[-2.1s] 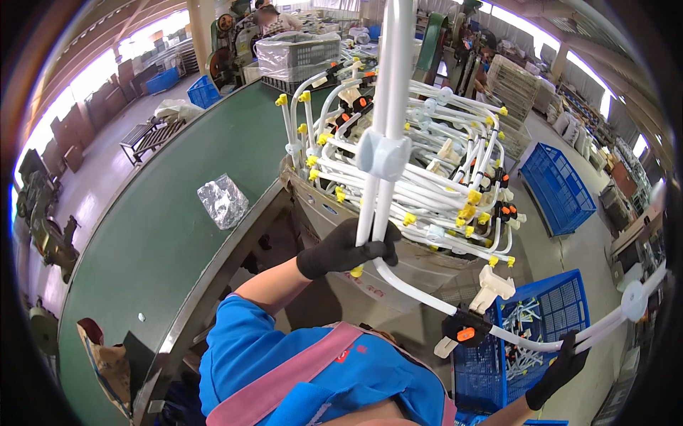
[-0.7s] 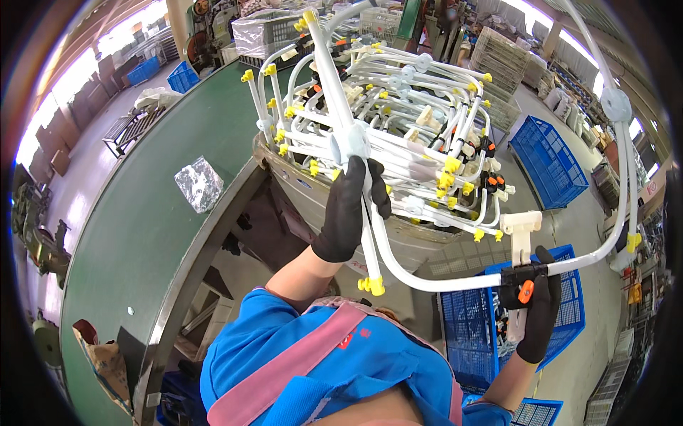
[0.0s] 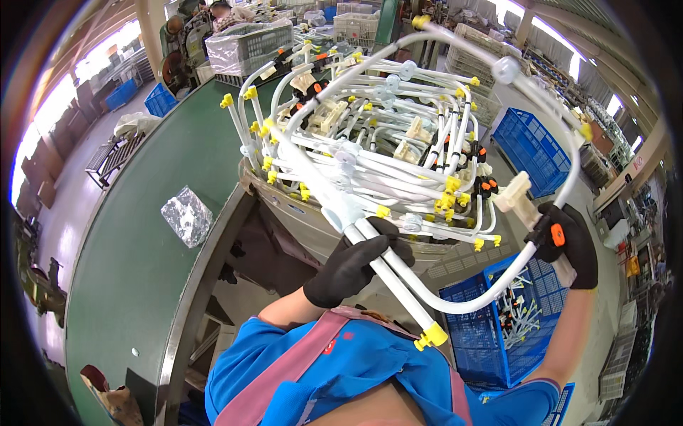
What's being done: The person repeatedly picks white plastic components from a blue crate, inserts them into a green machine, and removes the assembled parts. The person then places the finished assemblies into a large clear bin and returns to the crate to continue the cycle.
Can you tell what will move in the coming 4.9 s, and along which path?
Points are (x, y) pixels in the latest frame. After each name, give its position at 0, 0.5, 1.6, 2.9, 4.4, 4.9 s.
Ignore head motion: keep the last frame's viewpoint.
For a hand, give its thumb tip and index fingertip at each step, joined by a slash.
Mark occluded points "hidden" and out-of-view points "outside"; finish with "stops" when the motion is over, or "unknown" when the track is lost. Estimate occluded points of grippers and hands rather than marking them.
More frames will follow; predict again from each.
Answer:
assembled white folding tube frame with pale blue joints: (357, 218) (335, 202) (343, 144) (353, 149) hidden hidden
left hand: (380, 241)/(394, 229) (340, 208)/(359, 206) (360, 138)/(390, 150) (344, 207)/(340, 171) (473, 375)/(475, 374) (499, 349)/(499, 345)
right hand: (555, 209)/(546, 210) (498, 153)/(496, 166) (449, 110)/(456, 105) (486, 181)/(487, 174) (443, 416)/(443, 419) (468, 389)/(467, 403)

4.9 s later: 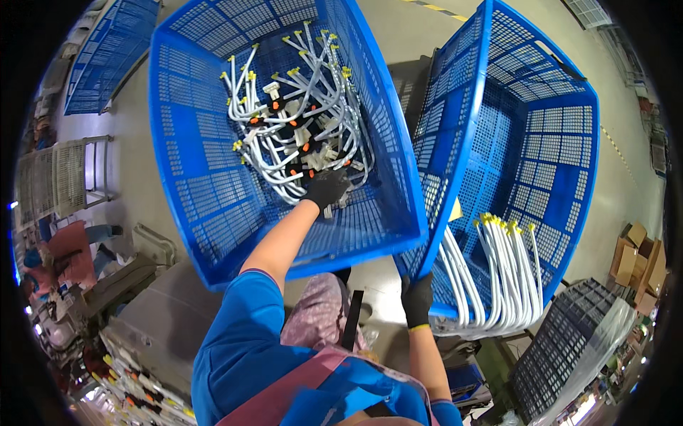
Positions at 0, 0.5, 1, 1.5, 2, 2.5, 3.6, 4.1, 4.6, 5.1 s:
white U-shaped tube with black and orange latch: hidden (312, 155) (283, 207) (220, 360) outside outside outside outside outside outside
plain white U-shaped tube with yellow tips: hidden hidden hidden hidden (464, 302) (480, 318) outside outside outside (482, 423)
left hand: (349, 182)/(344, 171) (332, 152)/(326, 137) (288, 215)/(290, 205) (239, 347)/(240, 328) outside outside outside outside (566, 390)/(567, 387) (557, 357)/(555, 354)
right hand: (403, 277)/(429, 269) (405, 298)/(432, 295) (403, 278)/(418, 266) (443, 309)/(445, 307) (473, 306)/(480, 311) (481, 326)/(492, 319) outside outside outside outside

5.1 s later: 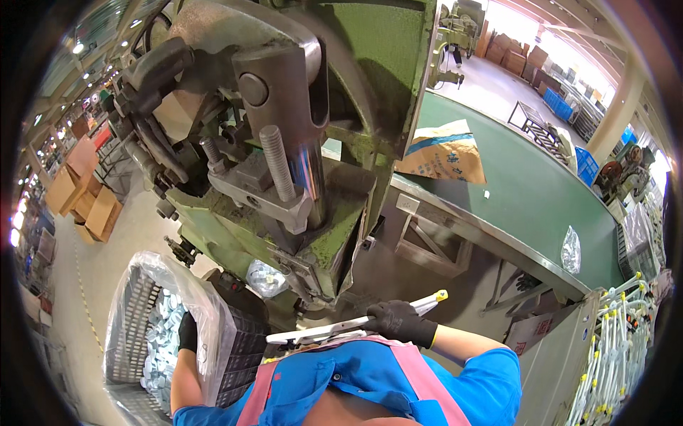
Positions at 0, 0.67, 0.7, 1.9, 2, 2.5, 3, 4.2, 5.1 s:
white U-shaped tube with black and orange latch: (341, 334) (363, 316) (367, 313) (368, 301) (367, 303) (361, 318) (367, 320) (310, 318) (310, 319)
plain white U-shaped tube with yellow tips: (326, 329) (343, 318) (347, 316) (349, 306) (351, 304) (347, 310) (360, 302) (343, 320) (306, 305)
left hand: (192, 313)/(196, 309) (188, 332)/(190, 330) (187, 331)/(189, 330) (358, 333)/(353, 311) (358, 337)/(347, 318) (312, 307)/(295, 300) (337, 301)/(324, 293) (294, 349)/(290, 348) (290, 352)/(289, 349)
right hand: (372, 330)/(363, 328) (384, 310)/(380, 306) (388, 307)/(384, 303) (384, 287)/(376, 288) (383, 288)/(374, 289) (383, 286)/(379, 284) (388, 285)/(385, 282) (363, 276)/(354, 279) (347, 279)/(339, 275)

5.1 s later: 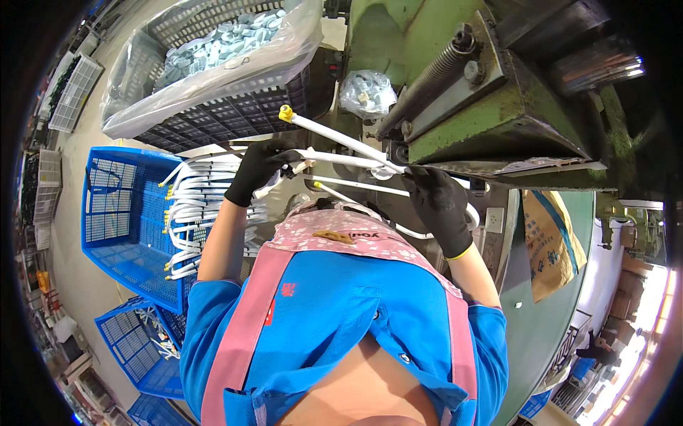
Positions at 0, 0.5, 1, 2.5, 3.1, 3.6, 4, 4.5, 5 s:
white U-shaped tube with black and orange latch: (341, 159) (345, 161) (345, 159) (319, 155) (358, 160) (359, 158) (362, 151) (382, 213) (401, 240)
plain white U-shaped tube with yellow tips: (357, 146) (378, 150) (373, 149) (398, 174) (371, 156) (371, 154) (374, 145) (383, 206) (377, 233)
pale blue plastic joint cover: (382, 170) (382, 170) (382, 170) (382, 170) (382, 171) (386, 169) (391, 163) (354, 174) (319, 185)
pale blue plastic joint cover: hidden hidden hidden (388, 161) (388, 162) (391, 161) (396, 156) (358, 168) (321, 180)
left hand: (292, 154)/(296, 152) (293, 155)/(297, 152) (292, 151)/(291, 146) (384, 176)/(389, 155) (320, 155)/(334, 132) (324, 147)/(333, 137) (325, 142)/(337, 125) (371, 216)/(387, 190) (309, 208)/(301, 204)
right hand: (410, 180)/(411, 169) (408, 213)/(411, 177) (400, 209)/(425, 172) (413, 188)/(419, 161) (418, 180)/(426, 166) (423, 178)/(430, 177) (430, 172)/(441, 169) (392, 223)/(392, 202) (428, 261)/(430, 246)

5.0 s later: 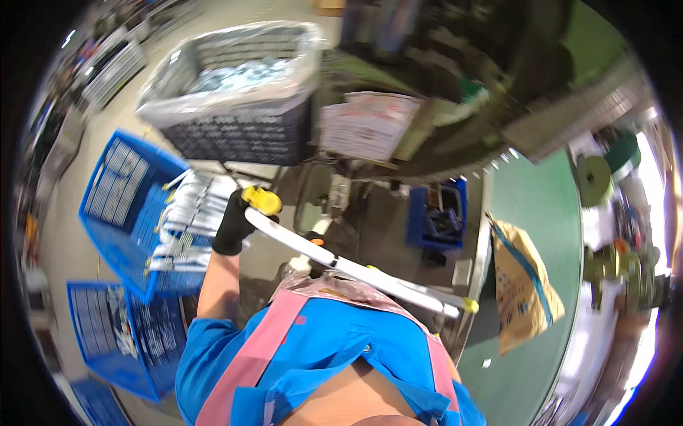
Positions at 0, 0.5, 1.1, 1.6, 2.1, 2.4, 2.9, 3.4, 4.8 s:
white U-shaped tube with black and orange latch: (357, 273) (294, 235) (300, 219) (303, 216) (296, 207) (303, 213) (297, 205) (323, 228) (316, 202)
plain white U-shaped tube with yellow tips: (336, 262) (285, 224) (300, 230) (301, 229) (292, 220) (299, 227) (291, 220) (314, 237) (318, 216)
pale blue plastic joint cover: (292, 208) (264, 213) (292, 220) (312, 225) (305, 219) (313, 225) hidden hidden hidden
pale blue plastic joint cover: (294, 204) (265, 210) hidden hidden hidden hidden hidden hidden hidden
pale blue plastic joint cover: hidden hidden hidden hidden hidden hidden (270, 51) (326, 181) (344, 194)
left hand: (273, 213)/(267, 209) (218, 204)/(218, 206) (261, 84)/(261, 84) (285, 82)/(285, 78) (268, 68)/(269, 67) (260, 98)/(264, 97) (266, 56)/(267, 55) (323, 188)/(331, 165) (284, 181)/(286, 168)
right hand: (390, 307)/(394, 293) (388, 266)/(386, 262) (345, 259)/(351, 242) (338, 270)/(343, 258) (334, 257)/(339, 244) (337, 270)/(344, 258) (339, 263)/(345, 250) (360, 251)/(358, 235) (367, 233)/(365, 208)

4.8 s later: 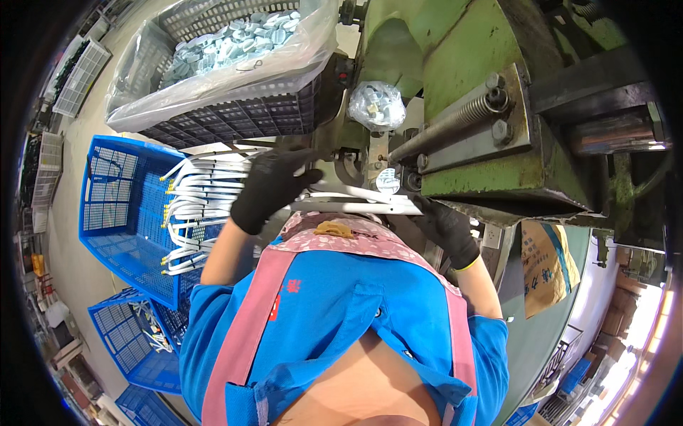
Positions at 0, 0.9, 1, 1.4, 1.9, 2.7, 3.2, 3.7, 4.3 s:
white U-shaped tube with black and orange latch: (357, 193) (350, 171) (349, 170) (346, 169) (348, 167) (339, 156) (344, 160) (326, 152) (363, 164)
plain white U-shaped tube with yellow tips: (363, 209) (360, 186) (359, 184) (352, 176) (352, 174) (338, 159) (344, 164) (323, 157) (367, 161)
pale blue plastic joint cover: hidden hidden hidden hidden hidden hidden (374, 209) (386, 171) (390, 166)
left hand: (318, 175)/(317, 158) (295, 172)/(288, 162) (295, 173)/(287, 163) (298, 168)/(290, 160) (299, 162)/(292, 159) (368, 233)/(372, 212) (382, 224)/(371, 192) (393, 187)/(383, 160) (331, 156)/(321, 152)
right hand: (413, 218)/(411, 192) (419, 190)/(414, 166) (419, 191)/(414, 174) (434, 175)/(414, 169) (416, 186)/(418, 164) (418, 194)/(420, 167) (413, 192)/(421, 173) (417, 190)/(418, 170) (423, 180)/(424, 163)

